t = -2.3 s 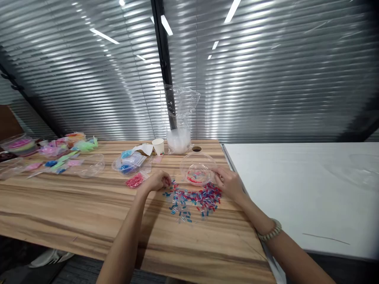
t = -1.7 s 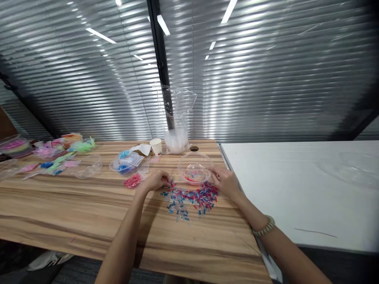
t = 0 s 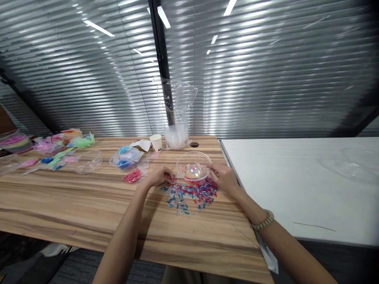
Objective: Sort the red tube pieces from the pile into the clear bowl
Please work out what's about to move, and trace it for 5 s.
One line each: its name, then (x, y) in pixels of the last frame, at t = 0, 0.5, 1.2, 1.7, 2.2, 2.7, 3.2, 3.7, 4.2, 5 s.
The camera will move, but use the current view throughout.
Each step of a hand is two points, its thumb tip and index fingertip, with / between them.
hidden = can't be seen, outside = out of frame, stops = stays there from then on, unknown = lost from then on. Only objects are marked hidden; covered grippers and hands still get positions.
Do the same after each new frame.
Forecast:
left hand: (168, 181)/(172, 181) (169, 179)/(173, 179) (169, 179)/(175, 180) (172, 183)/(175, 183) (169, 181)/(174, 181) (169, 181)/(172, 182) (173, 183)/(172, 183) (171, 181)/(173, 183) (171, 180)/(171, 185) (172, 161)/(173, 162)

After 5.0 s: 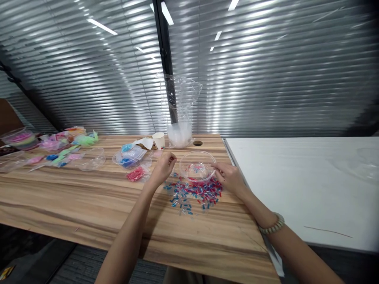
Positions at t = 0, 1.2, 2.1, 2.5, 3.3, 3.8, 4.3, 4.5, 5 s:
left hand: (176, 160)/(177, 162) (184, 163)/(184, 165) (186, 165)/(186, 166) stops

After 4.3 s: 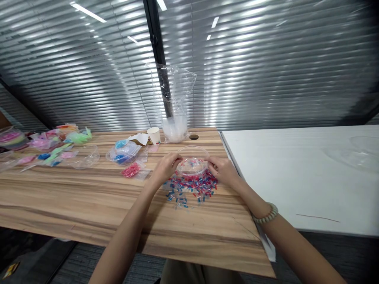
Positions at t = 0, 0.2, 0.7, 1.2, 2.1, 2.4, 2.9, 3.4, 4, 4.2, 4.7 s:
clear plastic bowl: (192, 161) (193, 161) (193, 161) (193, 162) (192, 163) (192, 163) (193, 162) (194, 160) (198, 153) (198, 155) (196, 156)
left hand: (181, 160)/(182, 161) (181, 160)/(183, 161) (181, 161)/(183, 162) (181, 161)/(183, 162) (178, 160)/(180, 161) (179, 162)/(180, 163) (182, 161)/(181, 162) (181, 159)/(179, 161) (180, 162)/(180, 164) (184, 171)/(183, 171) (179, 172)/(180, 173)
right hand: (210, 164)/(203, 161) (210, 163)/(203, 161) (210, 164)/(204, 161) (210, 163)/(203, 160) (210, 164)/(202, 161) (210, 164)/(202, 162) (211, 163)/(203, 162) (213, 162)/(206, 162) (218, 159)/(211, 156) stops

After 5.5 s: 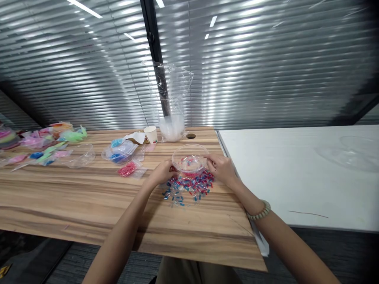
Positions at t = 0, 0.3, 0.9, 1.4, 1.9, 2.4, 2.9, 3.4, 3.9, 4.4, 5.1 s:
clear plastic bowl: (191, 159) (190, 159) (191, 159) (191, 160) (190, 159) (191, 159) (191, 159) (190, 158) (190, 157) (196, 149) (200, 145)
left hand: (176, 173)/(178, 173) (176, 174)/(177, 174) (177, 175)/(178, 174) (178, 174)/(177, 175) (178, 174)/(176, 176) (179, 174)/(176, 176) (179, 174)/(177, 176) (179, 174)/(177, 176) (172, 174)/(177, 175) (170, 170)/(175, 171) (173, 158)/(174, 154)
right hand: (210, 160)/(203, 159) (211, 161)/(203, 159) (211, 161)/(203, 160) (210, 161)/(202, 160) (210, 161)/(203, 160) (209, 162)/(202, 160) (209, 161)/(202, 159) (209, 162)/(202, 160) (209, 162)/(202, 161) (214, 157)/(209, 156) (218, 155)/(212, 153)

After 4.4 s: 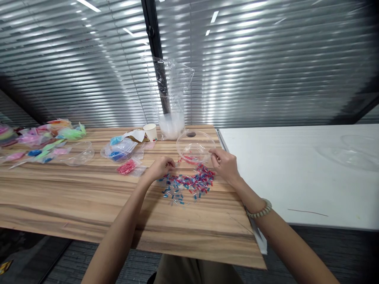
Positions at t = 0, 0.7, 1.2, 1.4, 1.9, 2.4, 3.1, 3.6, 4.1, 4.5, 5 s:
clear plastic bowl: (195, 147) (200, 143) (200, 144) (200, 145) (200, 146) (198, 147) (195, 151) (194, 153) (191, 154) stops
left hand: (170, 167)/(175, 169) (172, 156)/(173, 152) (172, 152)/(172, 150) (175, 152)/(174, 152) (173, 151)/(175, 151) (171, 151)/(173, 152) (173, 151)/(174, 151) (175, 152)/(178, 153) (178, 154)/(180, 154) (180, 156)/(183, 156) (181, 157)/(184, 156)
right hand: (214, 155)/(208, 154) (218, 153)/(212, 151) (217, 153)/(211, 150) (217, 153)/(211, 151) (217, 153)/(211, 151) (215, 154)/(209, 152) (212, 156)/(207, 154) (211, 157)/(205, 155) (209, 158)/(204, 156) stops

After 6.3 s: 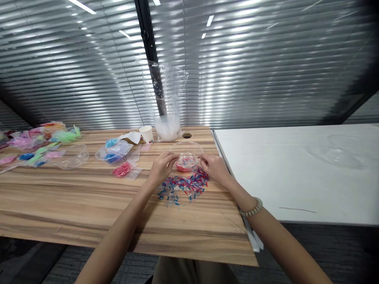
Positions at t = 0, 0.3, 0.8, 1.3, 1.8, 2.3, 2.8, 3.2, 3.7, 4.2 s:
left hand: (176, 159)/(180, 159) (176, 159)/(181, 159) (177, 160)/(181, 159) (177, 160)/(181, 159) (177, 159)/(179, 158) (168, 151)/(168, 152) (162, 148)/(162, 150) (151, 145)/(154, 151) (155, 144)/(156, 150) (168, 150)/(165, 151)

